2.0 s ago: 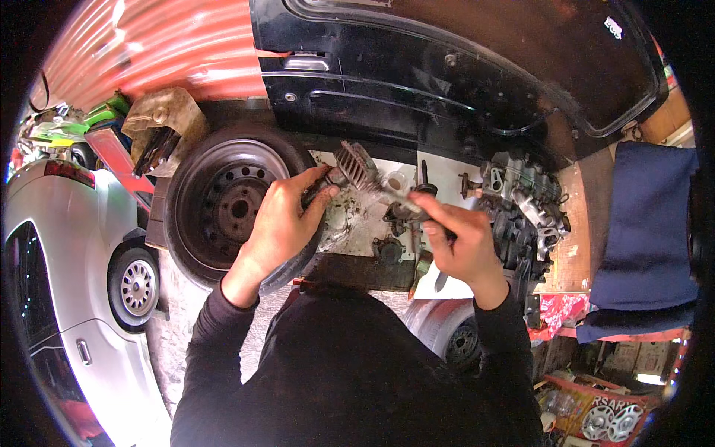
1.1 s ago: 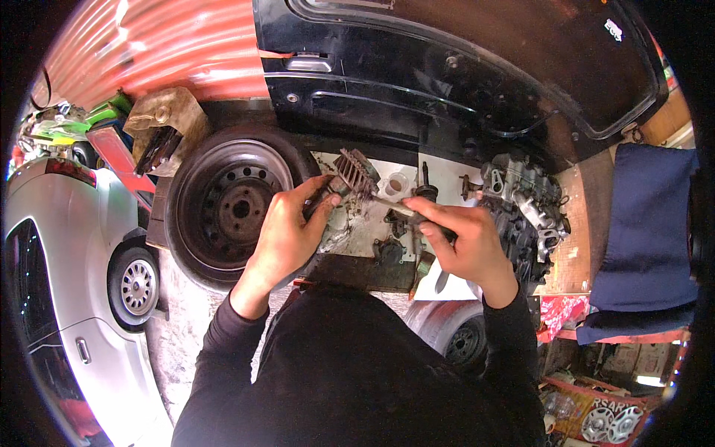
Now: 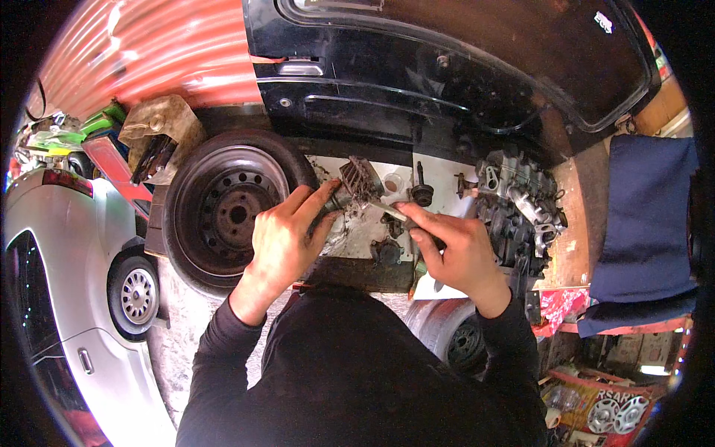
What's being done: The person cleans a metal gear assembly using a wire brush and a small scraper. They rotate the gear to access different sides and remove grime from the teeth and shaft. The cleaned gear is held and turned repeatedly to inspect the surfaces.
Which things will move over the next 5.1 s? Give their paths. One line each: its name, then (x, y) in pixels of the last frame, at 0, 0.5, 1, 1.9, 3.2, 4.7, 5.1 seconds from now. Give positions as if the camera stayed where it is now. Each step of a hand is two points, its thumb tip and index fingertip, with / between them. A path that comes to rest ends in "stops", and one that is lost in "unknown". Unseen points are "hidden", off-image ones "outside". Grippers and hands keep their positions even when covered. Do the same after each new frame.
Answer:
metal gear shaft: (343, 194) (344, 194) (343, 195) (339, 193) (338, 181) (329, 185) (312, 197)
small narrow wire brush: (400, 216) (434, 168) (404, 219) (404, 208) (393, 219) (423, 211) (406, 218)
left hand: (333, 215)/(334, 178) (332, 216)/(336, 176) (333, 217)/(334, 180) (329, 216)/(328, 180) (330, 203)/(328, 167) (325, 201)/(316, 182) (321, 211)/(325, 206)
right hand: (417, 233)/(402, 202) (452, 200)/(440, 168) (436, 226)/(418, 197) (427, 228)/(408, 200) (417, 235)/(401, 206) (434, 229)/(426, 202) (417, 232)/(405, 207)

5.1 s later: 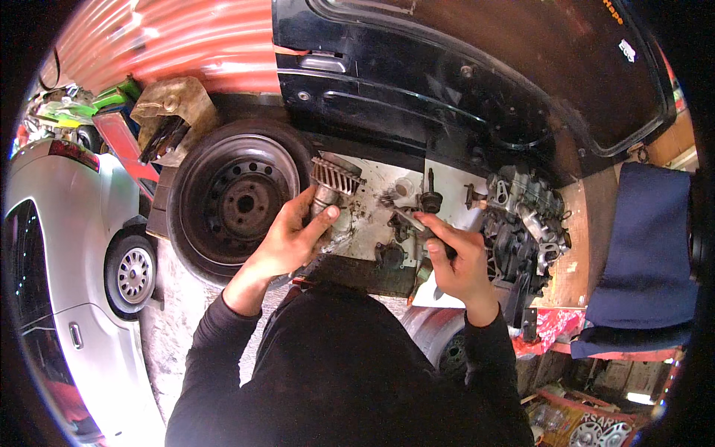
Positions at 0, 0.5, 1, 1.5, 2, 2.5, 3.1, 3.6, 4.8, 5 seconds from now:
metal gear shaft: (327, 196) (340, 197) (355, 196) (356, 197) (361, 208) (356, 201) (355, 201) (358, 201) stops
small narrow wire brush: (420, 226) (415, 214) (434, 210) (412, 228) (425, 216) (432, 220) (437, 212) (416, 233) stops
left hand: (335, 210)/(339, 205) (334, 202)/(354, 212) (335, 189)/(361, 215) (342, 192)/(364, 218) (350, 202)/(369, 222) (346, 197)/(357, 201) (347, 200)/(351, 196) (353, 206)/(350, 190) (364, 223)/(352, 197) (363, 223)/(349, 189)
right hand: (429, 241)/(420, 215) (427, 238)/(417, 210) (444, 230)/(432, 202) (436, 237)/(417, 214) (439, 233)/(427, 208) (447, 235)/(433, 209) (442, 233)/(427, 204) (442, 242)/(427, 218) (438, 242)/(424, 220) (433, 248)/(421, 225)

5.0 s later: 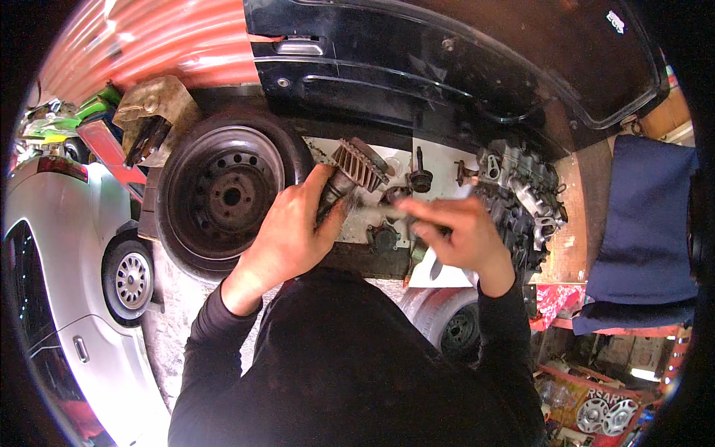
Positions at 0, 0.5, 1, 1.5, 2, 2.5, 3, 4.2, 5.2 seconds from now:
metal gear shaft: (342, 183) (337, 185) (337, 201) (316, 196) (316, 186) (322, 183) (344, 192) (354, 196) (359, 191)
small narrow wire brush: (399, 213) (402, 219) (395, 215) (403, 223) (402, 206) (356, 226) (392, 229) (406, 209) (367, 221)
left hand: (344, 205)/(328, 171) (332, 210)/(322, 171) (329, 223)/(323, 188) (311, 224)/(295, 185) (296, 185)/(331, 184) (307, 176)/(341, 160) (306, 159)/(328, 140) (306, 180)/(342, 196) (297, 183)/(326, 184)
right hand: (420, 226)/(405, 203) (411, 234)/(401, 208) (406, 236)/(395, 204) (409, 239)/(400, 212) (408, 219)/(398, 194) (335, 254)/(342, 246) (376, 257)/(360, 237) (398, 231)/(396, 210) (376, 241)/(370, 215)

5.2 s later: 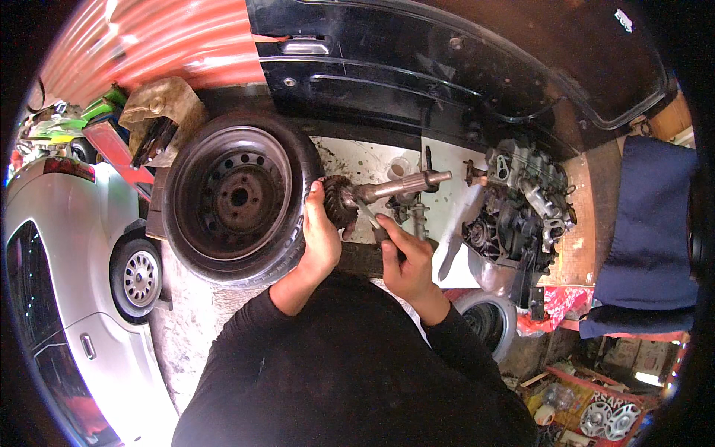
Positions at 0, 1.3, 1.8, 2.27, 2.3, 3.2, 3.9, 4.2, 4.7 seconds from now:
metal gear shaft: (366, 193) (363, 209) (338, 181) (322, 172) (321, 170) (300, 171) (309, 212) (316, 213) (345, 225)
small narrow wire brush: (374, 223) (366, 247) (357, 242) (362, 214) (364, 212) (348, 227) (376, 214) (374, 215) (383, 212)
left hand: (304, 185)/(334, 185) (299, 200)/(332, 176) (280, 190)/(305, 151) (249, 165)/(308, 150) (252, 164)/(311, 152) (245, 166)/(300, 153) (267, 205)/(313, 210) (273, 206)/(311, 212) (341, 216)/(334, 196)
right hand: (383, 244)/(377, 218) (373, 261)/(367, 234) (361, 256)/(357, 227) (366, 235)/(360, 207) (368, 233)/(363, 205) (370, 243)/(357, 216) (366, 233)/(370, 216) (355, 230)/(366, 219) (374, 231)/(357, 243)

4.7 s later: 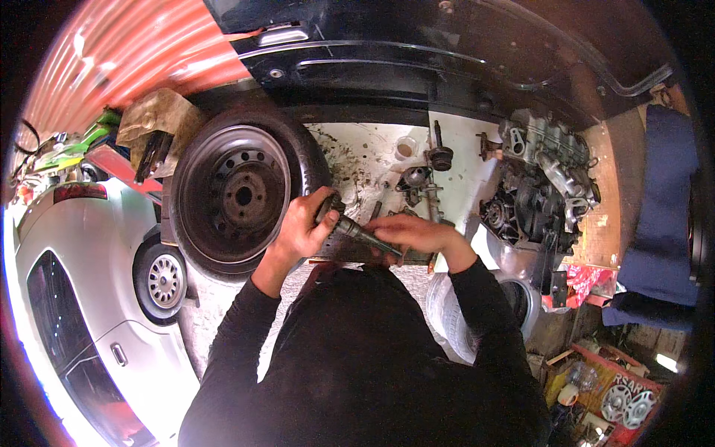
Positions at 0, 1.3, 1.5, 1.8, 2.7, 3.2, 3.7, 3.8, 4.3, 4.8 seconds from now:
metal gear shaft: (342, 223) (371, 202) (372, 206) (364, 232) (367, 206) (364, 200) (379, 196) (379, 196) (379, 196) (339, 215)
left hand: (337, 214)/(330, 191) (333, 246)/(335, 238) (328, 250)/(330, 241) (327, 257)/(329, 250) (322, 265)/(325, 259) (315, 233)/(330, 234) (312, 205)/(344, 197) (313, 199)/(343, 188) (314, 219)/(349, 207) (345, 229)/(322, 228)
right hand: (376, 224)/(362, 236) (370, 212)/(371, 217) (367, 220)/(371, 219) (365, 245)/(370, 243) (363, 217)/(369, 218) (362, 214)/(373, 214) (344, 220)/(336, 196) (364, 198)/(355, 190) (350, 246)/(338, 220) (453, 249)/(471, 245)

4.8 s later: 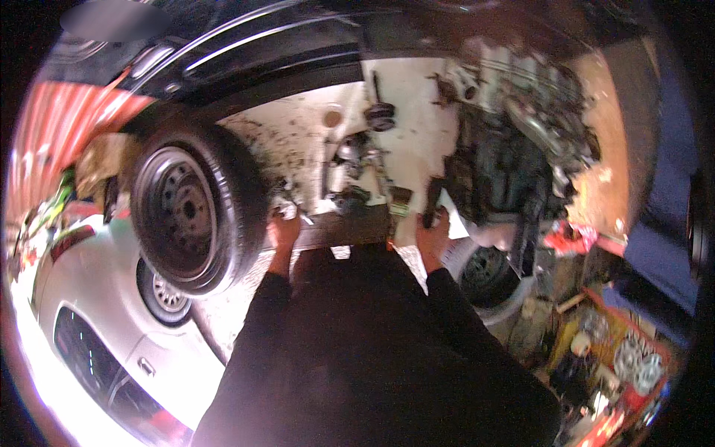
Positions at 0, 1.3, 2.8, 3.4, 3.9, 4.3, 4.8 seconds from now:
metal gear shaft: (289, 198) (234, 191) (183, 219) (161, 218) (184, 211) (178, 212) (157, 195)
wide wooden wire brush: (432, 202) (274, 206) (210, 255) (193, 252) (199, 243) (189, 246) (216, 238)
left hand: (298, 210)/(277, 213) (221, 212)/(238, 195) (168, 237)/(199, 252) (150, 252)/(163, 227) (178, 241)/(176, 218) (174, 242)/(167, 219) (146, 230)/(166, 220)
right hand: (420, 216)/(442, 208) (293, 219)/(279, 196) (239, 251)/(220, 238) (236, 243)/(205, 239) (243, 243)/(213, 237) (251, 244)/(197, 248) (256, 235)/(224, 228)

